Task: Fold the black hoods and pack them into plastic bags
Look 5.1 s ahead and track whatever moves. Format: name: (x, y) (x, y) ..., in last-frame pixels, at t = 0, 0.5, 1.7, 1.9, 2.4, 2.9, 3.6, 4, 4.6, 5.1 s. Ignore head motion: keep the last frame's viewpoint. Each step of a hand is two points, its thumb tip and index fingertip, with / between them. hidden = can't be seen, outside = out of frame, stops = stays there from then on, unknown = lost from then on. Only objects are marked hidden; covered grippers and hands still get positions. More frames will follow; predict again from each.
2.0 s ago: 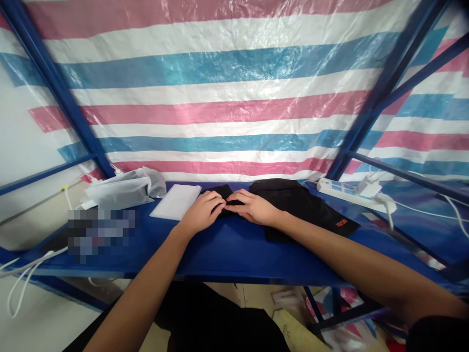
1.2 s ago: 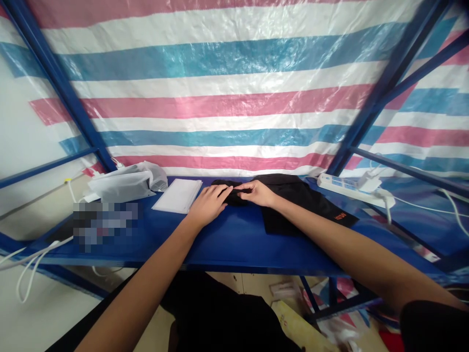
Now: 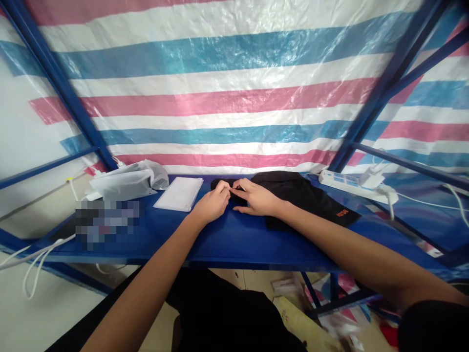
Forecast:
left hand: (228, 198)/(231, 199) (226, 199)/(227, 195) (231, 201)/(233, 195) (233, 202)/(232, 193) (234, 197)/(231, 192) (231, 189)/(228, 191) (229, 202)/(229, 193) (228, 203)/(227, 188) (220, 200)/(224, 181) (225, 197)/(222, 176)
right hand: (235, 206)/(226, 191) (237, 195)/(233, 192) (234, 190)/(240, 191) (238, 189)/(240, 189) (238, 197)/(237, 191) (236, 190)/(234, 193) (237, 202)/(230, 185) (238, 197)/(235, 188) (235, 201)/(229, 186) (239, 195)/(232, 184)

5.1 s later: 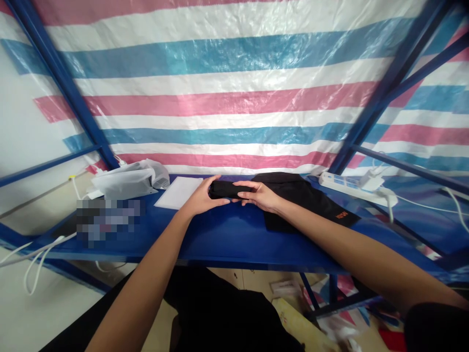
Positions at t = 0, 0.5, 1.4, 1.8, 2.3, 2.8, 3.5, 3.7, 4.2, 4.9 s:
black hood: (227, 190) (228, 183) (232, 181) (224, 185) (227, 186) (226, 192) stops
frosted plastic bag: (180, 193) (180, 193) (192, 190) (210, 196) (210, 194) (215, 188) (215, 196) (216, 196) (222, 197) (223, 196)
left hand: (225, 197)/(224, 177) (222, 186)/(216, 173) (191, 187)/(198, 186) (219, 197)/(217, 181) (219, 200)/(220, 178) (222, 205)/(223, 175) (224, 206)/(227, 183) (223, 204)/(226, 184) (223, 204)/(226, 183) (227, 203)/(229, 184)
right hand: (240, 196)/(233, 184) (239, 189)/(236, 182) (242, 184)/(241, 177) (240, 190)/(236, 181) (238, 194)/(229, 193) (239, 200)/(229, 202) (234, 201)/(226, 203) (233, 203)/(223, 192) (233, 198)/(233, 185) (234, 196)/(235, 190)

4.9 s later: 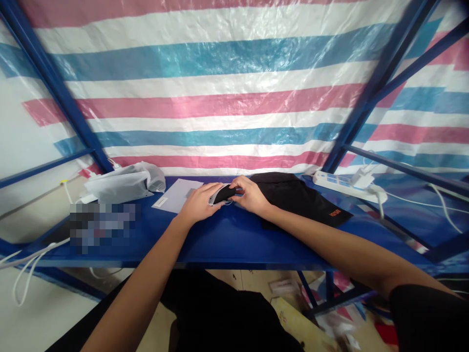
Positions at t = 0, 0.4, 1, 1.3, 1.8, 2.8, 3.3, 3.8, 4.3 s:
black hood: (224, 194) (223, 192) (220, 190) (218, 189) (221, 194) (213, 191) (221, 186) stops
frosted plastic bag: (218, 198) (218, 197) (217, 195) (219, 194) (222, 195) (215, 191) (221, 186) stops
left hand: (223, 204)/(225, 185) (220, 195)/(225, 188) (216, 188)/(222, 186) (221, 199)/(218, 182) (220, 194)/(222, 186) (228, 194)/(234, 193) (207, 181)/(209, 181) stops
right hand: (230, 196)/(231, 191) (228, 198)/(222, 189) (228, 204)/(224, 191) (233, 193)/(233, 189) (233, 196)/(235, 191) (234, 195)/(228, 195) (242, 180)/(243, 181) stops

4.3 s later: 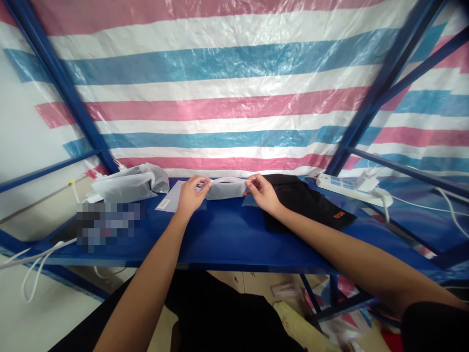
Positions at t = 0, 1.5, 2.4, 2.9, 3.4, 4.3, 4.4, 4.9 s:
black hood: (226, 190) (227, 188) (120, 171) (123, 177) stops
black hood with orange logo: (300, 201) (300, 201) (300, 201) (300, 201) (293, 205) (228, 216) (227, 216) (222, 216)
frosted plastic bag: (226, 189) (227, 186) (119, 170) (121, 177) stops
right hand: (246, 182)/(248, 184) (250, 176)/(252, 179) (142, 150)/(146, 152) (159, 154)/(161, 155) (247, 186)/(253, 182) (233, 207)/(222, 199) (238, 193)/(234, 190) (250, 188)/(252, 183)

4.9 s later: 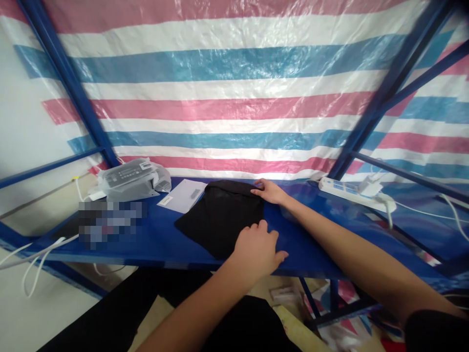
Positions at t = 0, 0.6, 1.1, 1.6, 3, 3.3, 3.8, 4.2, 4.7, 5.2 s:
black hood with orange logo: (224, 216) (243, 211) (233, 209) (237, 226) (237, 215) (235, 209) (242, 205) (235, 196) stops
left hand: (288, 252)/(276, 239) (249, 198)/(251, 191) (218, 203)/(222, 196) (237, 275)/(257, 256) (230, 193)/(232, 191) (224, 184)/(225, 185) (234, 181)/(242, 189) (237, 190)/(236, 182) (233, 187)/(225, 179) (233, 206)/(239, 207)
right hand: (252, 189)/(255, 184) (241, 167)/(244, 162) (238, 171)/(237, 172) (259, 178)/(256, 175) (250, 247)/(228, 206) (244, 222)/(230, 209) (251, 189)/(247, 185) (239, 212)/(235, 191) (252, 202)/(243, 202) (245, 217)/(235, 209)

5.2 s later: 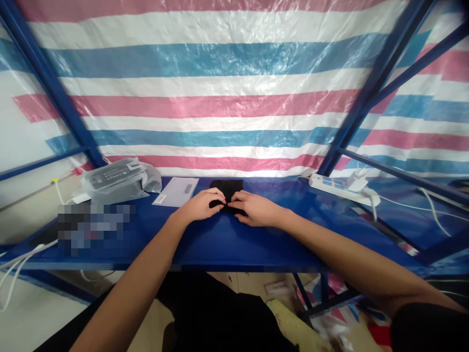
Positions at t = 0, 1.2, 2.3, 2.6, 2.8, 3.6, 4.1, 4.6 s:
left hand: (223, 206)/(230, 207) (217, 196)/(226, 191) (218, 199)/(217, 202) (221, 204)/(220, 201) (221, 203)/(224, 204) (217, 193)/(217, 195) (217, 194)/(218, 195) (225, 201)/(225, 195)
right hand: (236, 216)/(226, 208) (240, 203)/(232, 201) (241, 201)/(236, 201) (240, 201)/(230, 196) (241, 200)/(229, 197) (236, 194)/(234, 196) (234, 205)/(226, 199) (232, 197)/(225, 186)

